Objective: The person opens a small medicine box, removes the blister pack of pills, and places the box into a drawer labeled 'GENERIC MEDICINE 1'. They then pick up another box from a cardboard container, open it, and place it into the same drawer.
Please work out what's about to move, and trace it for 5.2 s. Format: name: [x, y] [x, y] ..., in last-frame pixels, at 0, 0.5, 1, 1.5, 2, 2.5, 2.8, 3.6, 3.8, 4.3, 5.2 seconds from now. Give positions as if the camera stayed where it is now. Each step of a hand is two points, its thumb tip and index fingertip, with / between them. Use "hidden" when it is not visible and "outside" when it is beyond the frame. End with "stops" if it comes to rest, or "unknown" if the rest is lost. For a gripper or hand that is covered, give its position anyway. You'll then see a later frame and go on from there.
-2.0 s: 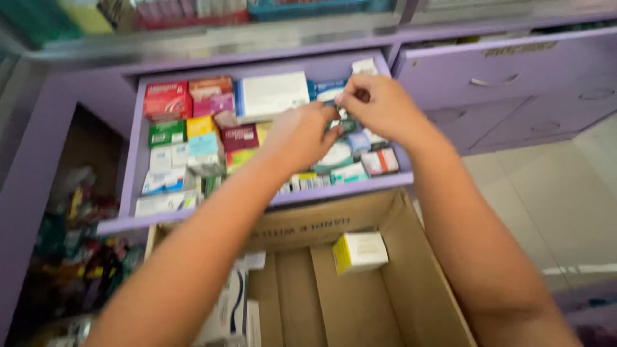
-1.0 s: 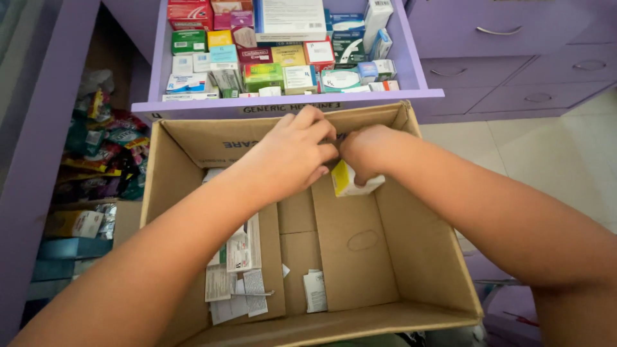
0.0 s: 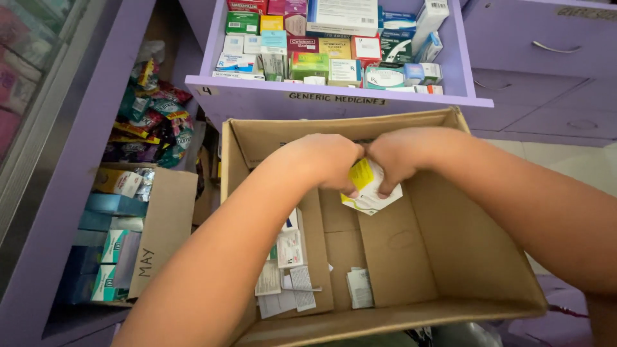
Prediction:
yellow and white medicine box: [370, 188] [370, 183] [370, 183] [357, 187] [371, 189] [352, 194] [341, 204] [339, 197] [349, 207] [346, 208] [351, 186]
left hand: [350, 200]/[356, 165] [355, 198]/[354, 164] [347, 197]/[346, 175] [354, 188]/[349, 169] [361, 167]/[370, 166] [333, 169]/[350, 163] [330, 176]/[326, 172] [336, 178]/[330, 173] [342, 195]/[339, 163] [354, 180]/[338, 180] [339, 177]/[361, 162]
right hand: [387, 201]/[373, 175] [385, 191]/[369, 159] [380, 190]/[379, 149] [388, 180]/[369, 183] [390, 150]/[398, 151] [387, 157]/[386, 164] [376, 177]/[371, 175] [372, 191]/[371, 193] [373, 197]/[380, 192] [370, 200]/[377, 195] [379, 191]/[370, 190]

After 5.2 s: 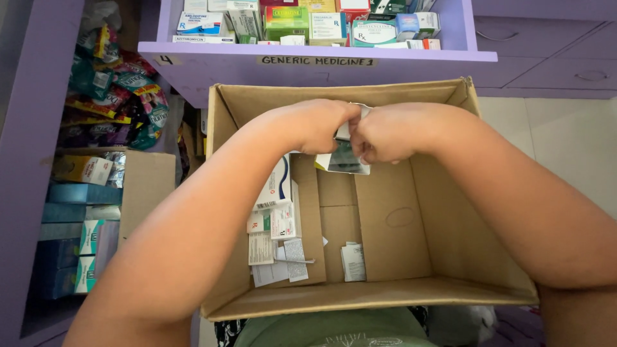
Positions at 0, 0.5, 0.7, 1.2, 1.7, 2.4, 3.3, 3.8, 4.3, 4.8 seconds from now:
yellow and white medicine box: [343, 154] [344, 166] [339, 174] [362, 190] [350, 191] [362, 169] [385, 164] [392, 157] [393, 150] [399, 150]
left hand: [330, 145]/[353, 128] [326, 150]/[343, 140] [325, 153]/[340, 145] [351, 184]/[341, 171] [332, 181]/[311, 179] [335, 204]/[347, 137] [379, 175]/[373, 146] [383, 138]/[380, 141] [383, 118]/[390, 136] [387, 125]/[376, 159]
right hand: [372, 159]/[363, 158] [371, 175]/[367, 174] [367, 195]/[368, 179] [390, 198]/[378, 181] [369, 197]/[357, 184] [363, 147]/[367, 154] [382, 140]/[374, 150] [377, 130]/[379, 140] [369, 111]/[376, 123] [371, 117]/[369, 128]

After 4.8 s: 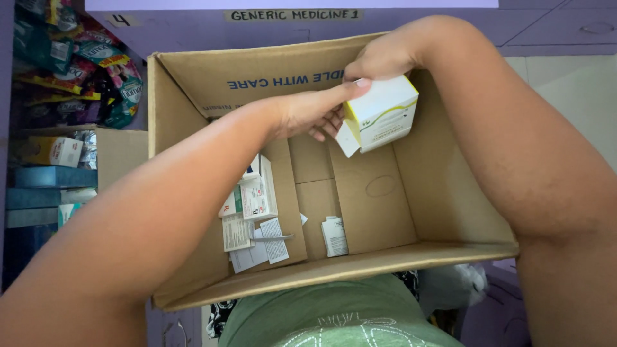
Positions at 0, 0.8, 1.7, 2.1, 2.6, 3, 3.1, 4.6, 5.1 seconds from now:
yellow and white medicine box: [381, 114] [383, 117] [381, 116] [382, 119] [392, 110] [393, 103] [388, 99] [296, 156] [300, 154]
left hand: [364, 85]/[357, 125] [367, 85]/[358, 129] [373, 91]/[368, 128] [372, 89]/[358, 137] [357, 155]/[364, 107] [337, 144]/[350, 118] [342, 134]/[353, 108] [272, 145]/[287, 127] [272, 141]/[283, 120]
right hand: [349, 78]/[349, 91] [348, 83]/[348, 97] [340, 90]/[344, 97] [345, 88]/[343, 94] [353, 70]/[360, 84] [350, 74]/[352, 94] [351, 69]/[346, 88] [335, 145]/[324, 146] [326, 148]/[327, 133]

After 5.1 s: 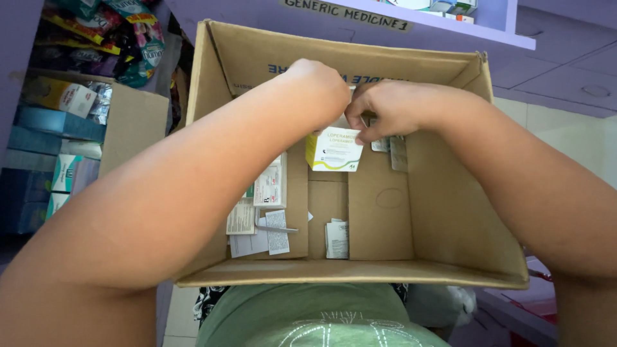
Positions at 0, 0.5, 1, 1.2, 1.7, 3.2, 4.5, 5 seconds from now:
yellow and white medicine box: [335, 148] [332, 138] [332, 135] [327, 139] [322, 132] [335, 142] [368, 98] [368, 98]
blister pack of green capsules: [398, 154] [398, 154] [398, 154] [398, 154] [398, 154] [398, 154] [403, 166] [378, 140]
left hand: [309, 130]/[322, 112] [322, 114]/[325, 106] [309, 127]/[322, 115] [307, 118]/[316, 109] [309, 119]/[315, 105] [352, 135]/[351, 135] [349, 170]/[343, 153] [366, 146]/[352, 142]
right hand: [363, 147]/[367, 133] [357, 140]/[353, 129] [353, 140]/[336, 121] [351, 145]/[341, 120] [348, 138]/[329, 110] [386, 122]/[385, 129] [407, 162]/[412, 151] [398, 121]/[393, 131]

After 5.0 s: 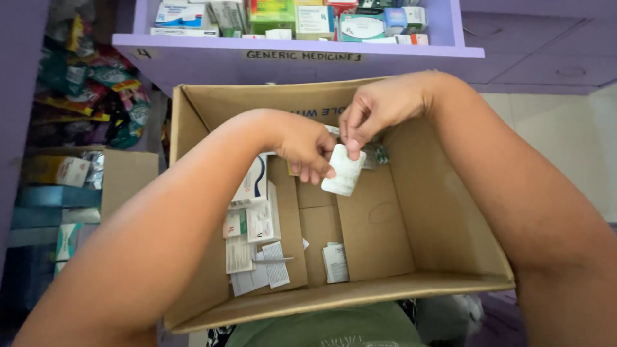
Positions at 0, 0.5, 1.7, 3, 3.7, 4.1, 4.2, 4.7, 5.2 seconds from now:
yellow and white medicine box: [326, 135] [326, 135] [311, 162] [309, 166] [309, 166] [304, 166] [306, 166] [305, 164] [311, 167]
blister pack of green capsules: [343, 170] [337, 156] [349, 152] [310, 140] [312, 152] [309, 148] [310, 149] [304, 152] [316, 157]
left hand: [333, 177]/[322, 175] [324, 162]/[317, 162] [311, 159]/[313, 128] [279, 154]/[280, 149] [278, 154]/[280, 151] [275, 150]/[279, 150] [274, 150]/[283, 146] [273, 149]/[282, 145] [309, 149]/[312, 142]
right hand: [354, 152]/[354, 161] [338, 128]/[346, 146] [351, 150]/[340, 148] [316, 140]/[312, 130] [316, 157]/[323, 143] [322, 149]/[320, 140] [324, 149]/[323, 139] [329, 140]/[333, 140] [352, 154]/[355, 159]

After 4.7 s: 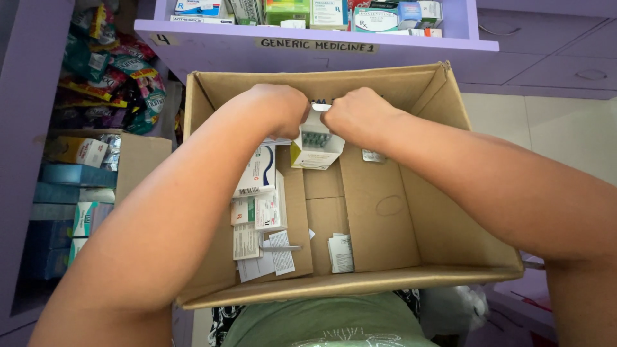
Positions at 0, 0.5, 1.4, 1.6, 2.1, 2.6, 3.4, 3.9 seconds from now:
yellow and white medicine box: [316, 149] [322, 151] [331, 133] [331, 133] [331, 133] [331, 133] [336, 133] [315, 161]
blister pack of green capsules: [314, 140] [327, 145] [327, 138] [327, 138] hidden hidden hidden hidden
blister pack of green capsules: [372, 155] [372, 155] [366, 161] [369, 158] [377, 177] [379, 185] [385, 187] [341, 147]
left hand: [285, 133]/[294, 131] [321, 134]/[324, 127] [321, 181]/[341, 180] [318, 183]/[335, 181] [317, 185]/[325, 178] [319, 186]/[324, 181] [319, 177]/[326, 169] [294, 143]/[298, 140]
right hand: [340, 127]/[344, 127] [363, 142]/[366, 147] [376, 153]/[361, 144] [377, 163]/[364, 142] [373, 178]/[375, 169] [368, 190]/[371, 177] [375, 183]/[365, 173] [344, 141]/[328, 130]

